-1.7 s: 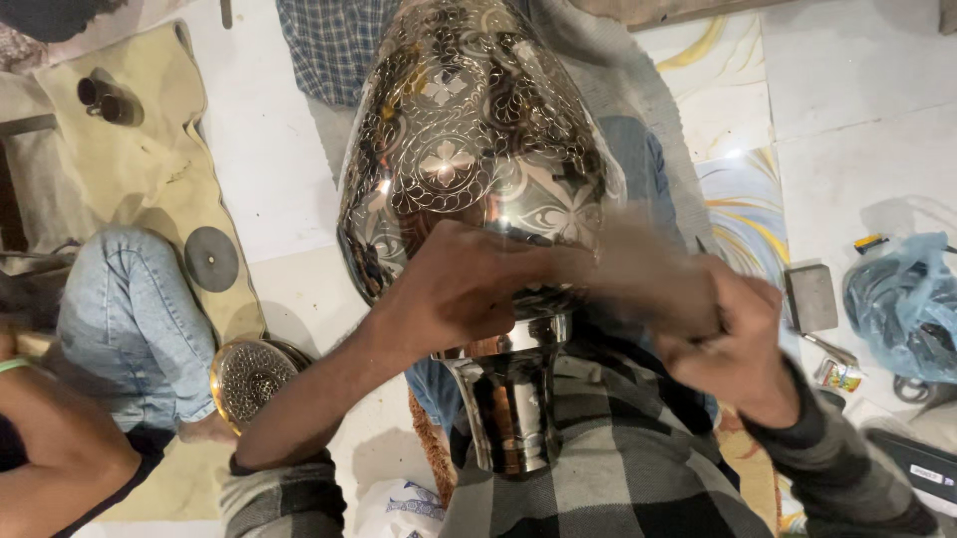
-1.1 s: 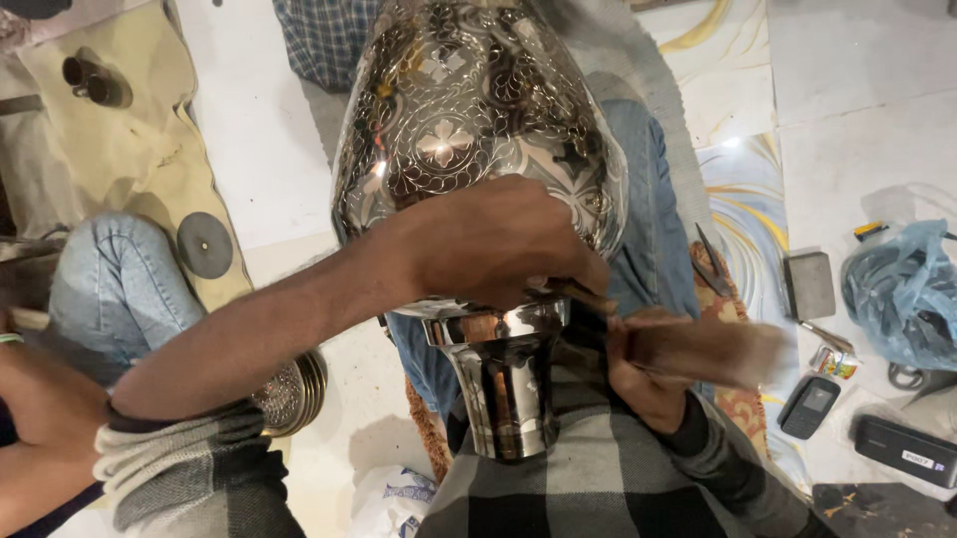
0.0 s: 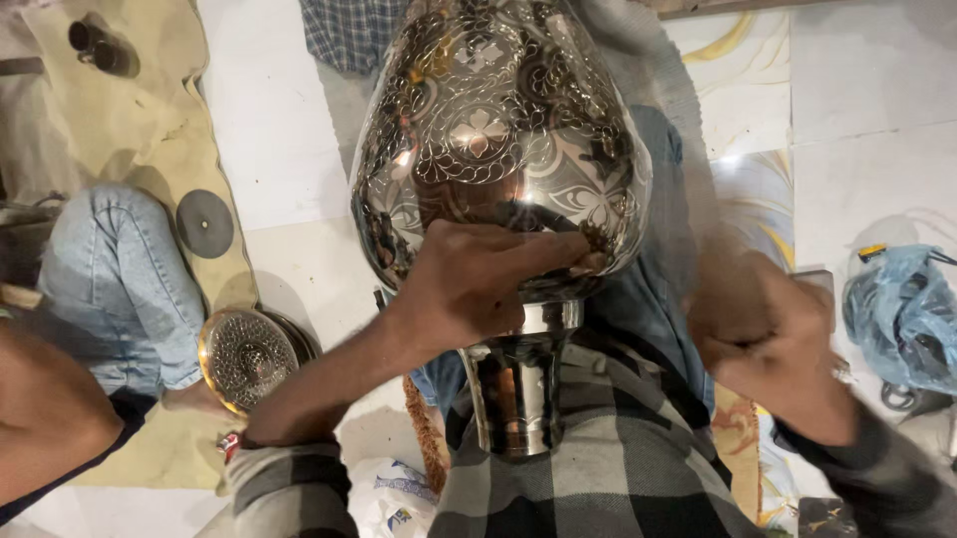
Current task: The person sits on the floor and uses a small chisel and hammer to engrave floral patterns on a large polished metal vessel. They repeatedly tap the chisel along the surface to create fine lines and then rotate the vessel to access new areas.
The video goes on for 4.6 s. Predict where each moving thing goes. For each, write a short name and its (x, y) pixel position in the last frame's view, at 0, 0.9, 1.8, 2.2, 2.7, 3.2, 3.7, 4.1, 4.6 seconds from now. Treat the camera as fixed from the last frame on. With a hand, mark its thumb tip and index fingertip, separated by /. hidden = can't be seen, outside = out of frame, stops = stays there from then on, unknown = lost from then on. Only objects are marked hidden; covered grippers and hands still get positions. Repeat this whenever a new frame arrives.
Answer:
wooden mallet stick: (725, 284) (670, 195) (658, 275) (656, 290) (746, 417) (734, 422) (666, 332) (684, 301) (645, 246)
small metal chisel: (586, 260) (572, 267) hidden hidden (591, 319) (588, 318) (588, 306) (604, 286) (604, 278)
left hand: (517, 264)/(569, 251) (531, 261)/(542, 227) (530, 253)/(593, 257) (554, 252)/(603, 279) (567, 277)/(610, 314) (583, 285)/(611, 305) (572, 275)/(590, 286) (518, 247)/(598, 264) (503, 275)/(537, 251)
right hand: (702, 326)/(710, 299) (608, 280)/(623, 273) (679, 314)/(698, 319) (628, 330)/(653, 312) (624, 313)/(632, 306) (624, 325)/(649, 323) (615, 346)/(627, 341) (654, 338)/(664, 318) (768, 318)/(773, 273)

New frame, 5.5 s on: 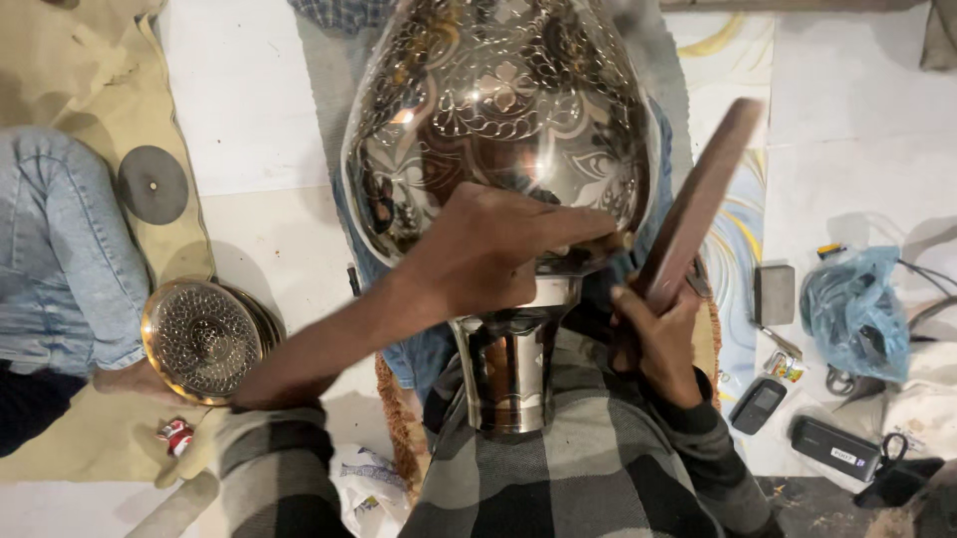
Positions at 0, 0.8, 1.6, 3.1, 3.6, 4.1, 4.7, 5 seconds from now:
wooden mallet stick: (692, 217) (779, 301) (684, 299) (461, 239) (652, 205) (694, 275) (494, 231) (469, 294)
small metal chisel: (610, 241) (613, 267) hidden hidden (577, 223) (593, 255) hidden hidden
left hand: (541, 239)/(610, 227) (543, 234)/(610, 256) (566, 201)/(626, 212) (489, 251)/(494, 245) (506, 221)/(580, 201) (502, 219)/(581, 231) (493, 261)/(500, 241) (496, 251)/(499, 235)
right hand: (620, 290)/(632, 285) (642, 316)/(668, 309) (594, 311)/(606, 313) (677, 272)/(700, 233) (626, 299)/(642, 276) (680, 314)/(695, 304) (699, 270)/(699, 222) (671, 280)/(669, 229)

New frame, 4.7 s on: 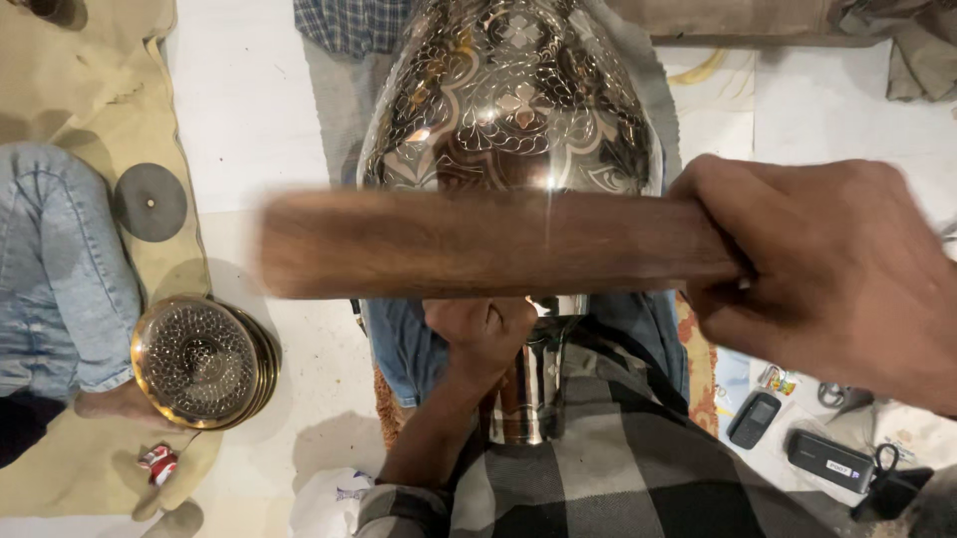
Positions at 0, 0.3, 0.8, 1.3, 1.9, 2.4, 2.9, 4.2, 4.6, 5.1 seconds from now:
wooden mallet stick: (508, 244) (485, 304) (529, 198) (645, 265) (728, 351) (620, 342) (690, 227) (530, 218) (652, 220) (670, 274)
small metal chisel: hidden hidden hidden (613, 278) (611, 301) (548, 275) (478, 245) hidden (585, 240) hidden
left hand: (504, 273)/(511, 254) (507, 264)/(510, 248) (479, 254)/(466, 233) (534, 240)/(618, 255) (555, 253)/(608, 277) (552, 248)/(611, 280) (484, 246)/(481, 239) (498, 257)/(519, 240) (526, 221)/(584, 215) (534, 227)/(603, 232)
right hand: (707, 278)/(706, 233) (682, 288)/(679, 239) (656, 284)/(643, 239) (600, 328)/(617, 317) (614, 321)/(630, 308) (600, 332)/(605, 320) (622, 296)/(643, 285) (699, 262)/(709, 217) (650, 302)/(664, 284) (707, 301)/(736, 322)

